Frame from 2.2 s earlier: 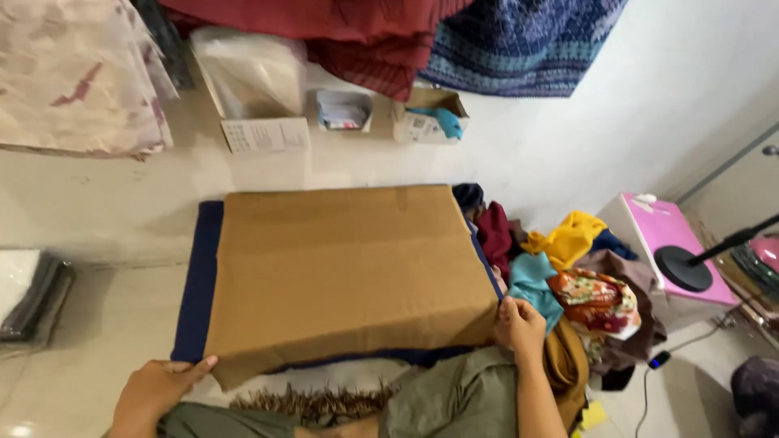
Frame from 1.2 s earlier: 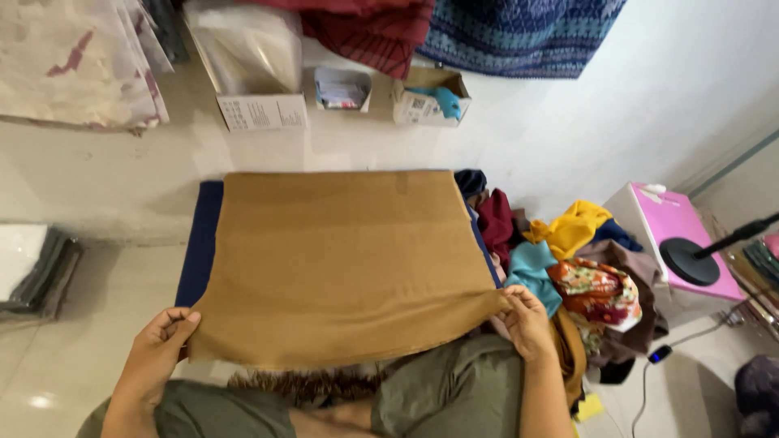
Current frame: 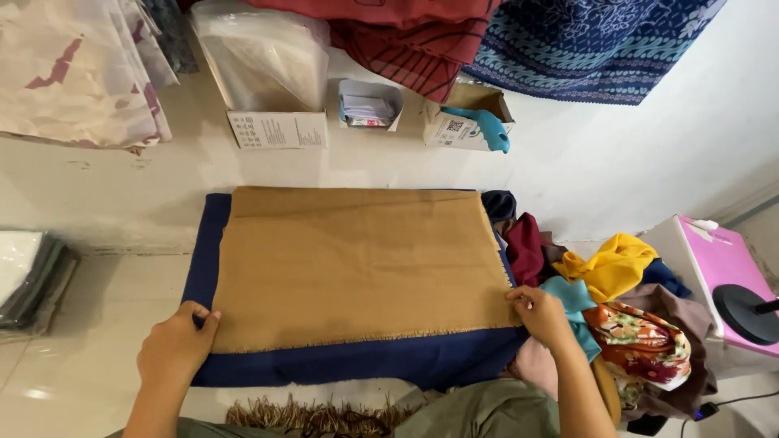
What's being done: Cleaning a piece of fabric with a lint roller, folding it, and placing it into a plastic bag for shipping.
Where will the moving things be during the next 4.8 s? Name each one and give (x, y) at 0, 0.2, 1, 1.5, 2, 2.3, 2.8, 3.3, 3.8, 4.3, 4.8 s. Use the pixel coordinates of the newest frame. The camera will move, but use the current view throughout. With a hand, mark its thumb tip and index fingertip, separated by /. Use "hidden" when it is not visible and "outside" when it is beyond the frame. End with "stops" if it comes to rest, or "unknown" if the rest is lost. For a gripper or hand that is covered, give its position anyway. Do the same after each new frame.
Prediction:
blue-handled lint roller: (484, 124) (484, 124) (395, 250) (325, 303) (497, 293) (307, 322) (484, 296) (452, 291) (529, 293) (400, 313) (550, 315)
left hand: (213, 312)/(206, 324) (219, 305)/(214, 291) (245, 312)/(244, 289) stops
right hand: (524, 303)/(508, 299) (519, 228)/(536, 255) (440, 257)/(429, 222) (375, 300)/(335, 287) (537, 293)/(512, 284) (341, 318)/(320, 313) (525, 294)/(500, 288) (497, 295)/(468, 282) (604, 319)/(548, 286) (464, 307)/(413, 304) (611, 317)/(565, 306)

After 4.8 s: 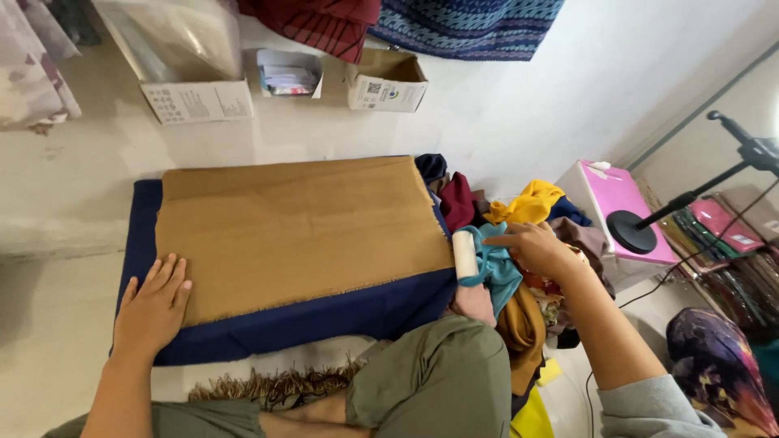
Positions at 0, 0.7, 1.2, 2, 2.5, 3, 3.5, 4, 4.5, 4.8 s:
tan fabric: (299, 234) (299, 234) (305, 225) (311, 241) (302, 230) (304, 232) (301, 241) (301, 254) (295, 240) (299, 233)
blue-handled lint roller: (475, 253) (401, 70) (401, 85) stops
left hand: (186, 285)/(184, 260) (159, 325)/(183, 308) (164, 272)/(169, 279) (130, 278)/(127, 275) (173, 246)/(166, 247) (132, 251)/(136, 255) (164, 257)/(163, 258) (142, 272)/(150, 289) (138, 175)/(135, 182) (162, 189)/(153, 195)
right hand: (520, 245)/(484, 242) (408, 91)/(418, 72) (332, 298)/(330, 259) (469, 258)/(457, 249) (424, 231)/(419, 228) (447, 234)/(455, 240) (422, 231)/(419, 228) (453, 259)/(448, 255) (420, 171)/(413, 173) (411, 172)/(409, 178)

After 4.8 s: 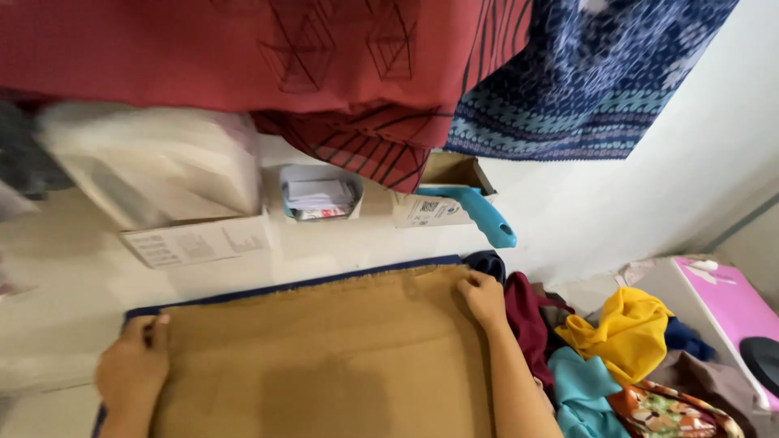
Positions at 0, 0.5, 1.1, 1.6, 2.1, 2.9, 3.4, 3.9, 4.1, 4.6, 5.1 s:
tan fabric: (326, 365) (321, 368) (335, 377) (334, 375) (334, 373) outside outside outside outside (339, 432) (324, 384)
left hand: (163, 319)/(152, 324) (162, 324)/(159, 335) (168, 330)/(164, 334) (161, 329)/(160, 342) (153, 330)/(152, 333) outside unknown
right hand: (465, 285)/(461, 289) (461, 279)/(458, 278) (462, 279)/(462, 276) (461, 278)/(460, 275) (467, 273)/(465, 270) (672, 336)/(662, 337) outside outside outside (537, 269)/(531, 266) (451, 271)/(461, 271)

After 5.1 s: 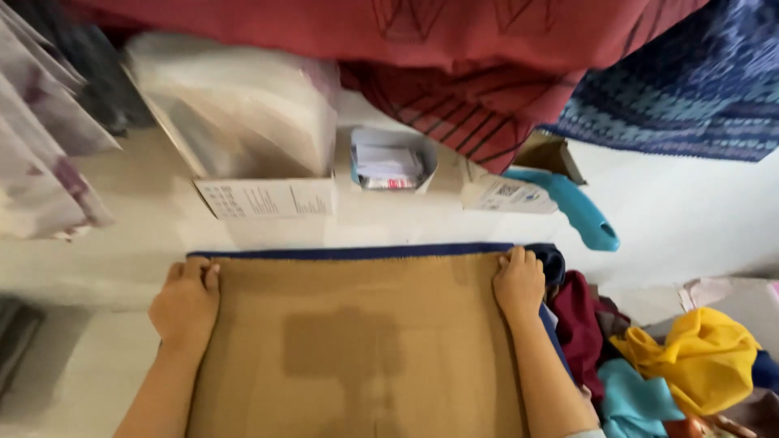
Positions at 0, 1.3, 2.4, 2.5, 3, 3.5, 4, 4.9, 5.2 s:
tan fabric: (360, 353) (359, 394) (363, 412) stops
blue-handled lint roller: (570, 201) (570, 201) (570, 201) (545, 195) (343, 422) (199, 313) outside (395, 437) (413, 424)
left hand: (216, 271)/(204, 271) (197, 372)/(184, 334) outside/(138, 420) outside/(137, 423) outside/(152, 420) outside/(162, 418) outside/(186, 408) (249, 401)/(235, 364) (251, 405)/(239, 367)
right hand: (501, 259)/(513, 260) (532, 354)/(546, 325) (601, 257)/(620, 237) (540, 195)/(584, 166) outside/(404, 428) (221, 348)/(219, 316) outside unknown

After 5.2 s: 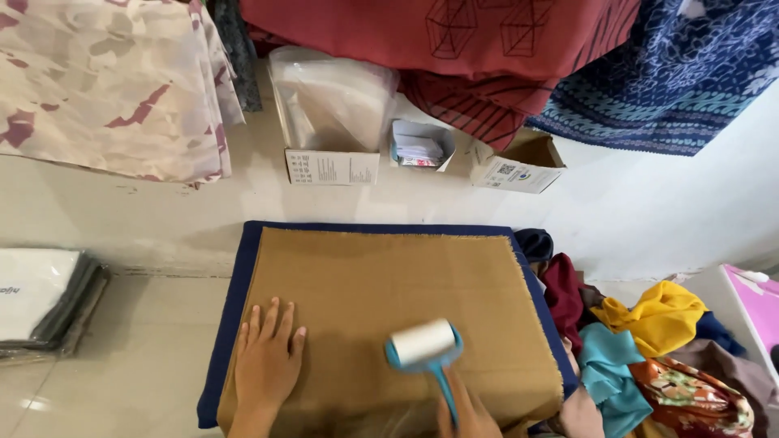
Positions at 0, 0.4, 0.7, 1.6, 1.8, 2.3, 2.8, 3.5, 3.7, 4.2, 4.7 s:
blue-handled lint roller: (427, 353) (383, 239) (439, 359) (461, 326) (500, 392) (462, 234) (537, 399) (509, 256) (545, 345) (381, 364) (448, 353)
left hand: (301, 331)/(290, 305) (298, 336)/(285, 308) (300, 334)/(288, 305) (300, 337)/(288, 308) (301, 336)/(290, 308) (300, 339)/(289, 311) (300, 337)/(288, 308) (296, 332)/(285, 304) (300, 333)/(288, 304) (278, 346)/(271, 319) (284, 348)/(274, 319)
right hand: (444, 398)/(447, 363) (389, 265)/(395, 242) (458, 401)/(457, 383) (471, 375)/(479, 343) outside/(524, 412) (471, 255)/(473, 236) (552, 368)/(578, 358) (514, 281)/(520, 262) (554, 392)/(562, 356) (424, 386)/(409, 358) (481, 362)/(465, 342)

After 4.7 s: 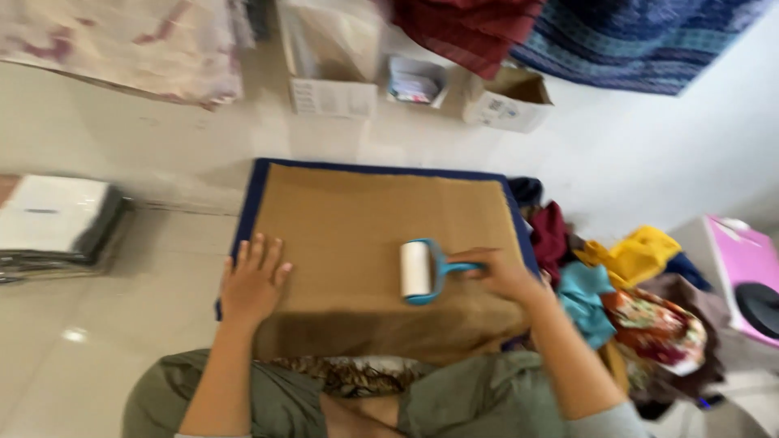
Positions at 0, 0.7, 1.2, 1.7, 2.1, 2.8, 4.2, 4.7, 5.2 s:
tan fabric: (387, 262) (387, 262) (387, 262) (388, 236) (390, 253) (390, 305) (388, 310) (413, 315) (398, 237)
blue-handled lint roller: (428, 270) (566, 113) (530, 106) stops
left hand: (285, 265)/(277, 243) (284, 273)/(274, 242) (281, 240)/(268, 242) (279, 172)/(272, 167) (282, 172)/(273, 172) (226, 291)/(234, 292) (240, 256)/(245, 259) (178, 212)/(185, 218) (268, 131)/(261, 135)
right hand: (457, 278)/(446, 263) (586, 162)/(587, 125) (569, 158)/(558, 152) (495, 198)/(498, 179) (497, 198)/(499, 197) (550, 318)/(544, 315) (538, 281)/(537, 280) (653, 262)/(643, 269) (539, 160)/(541, 162)

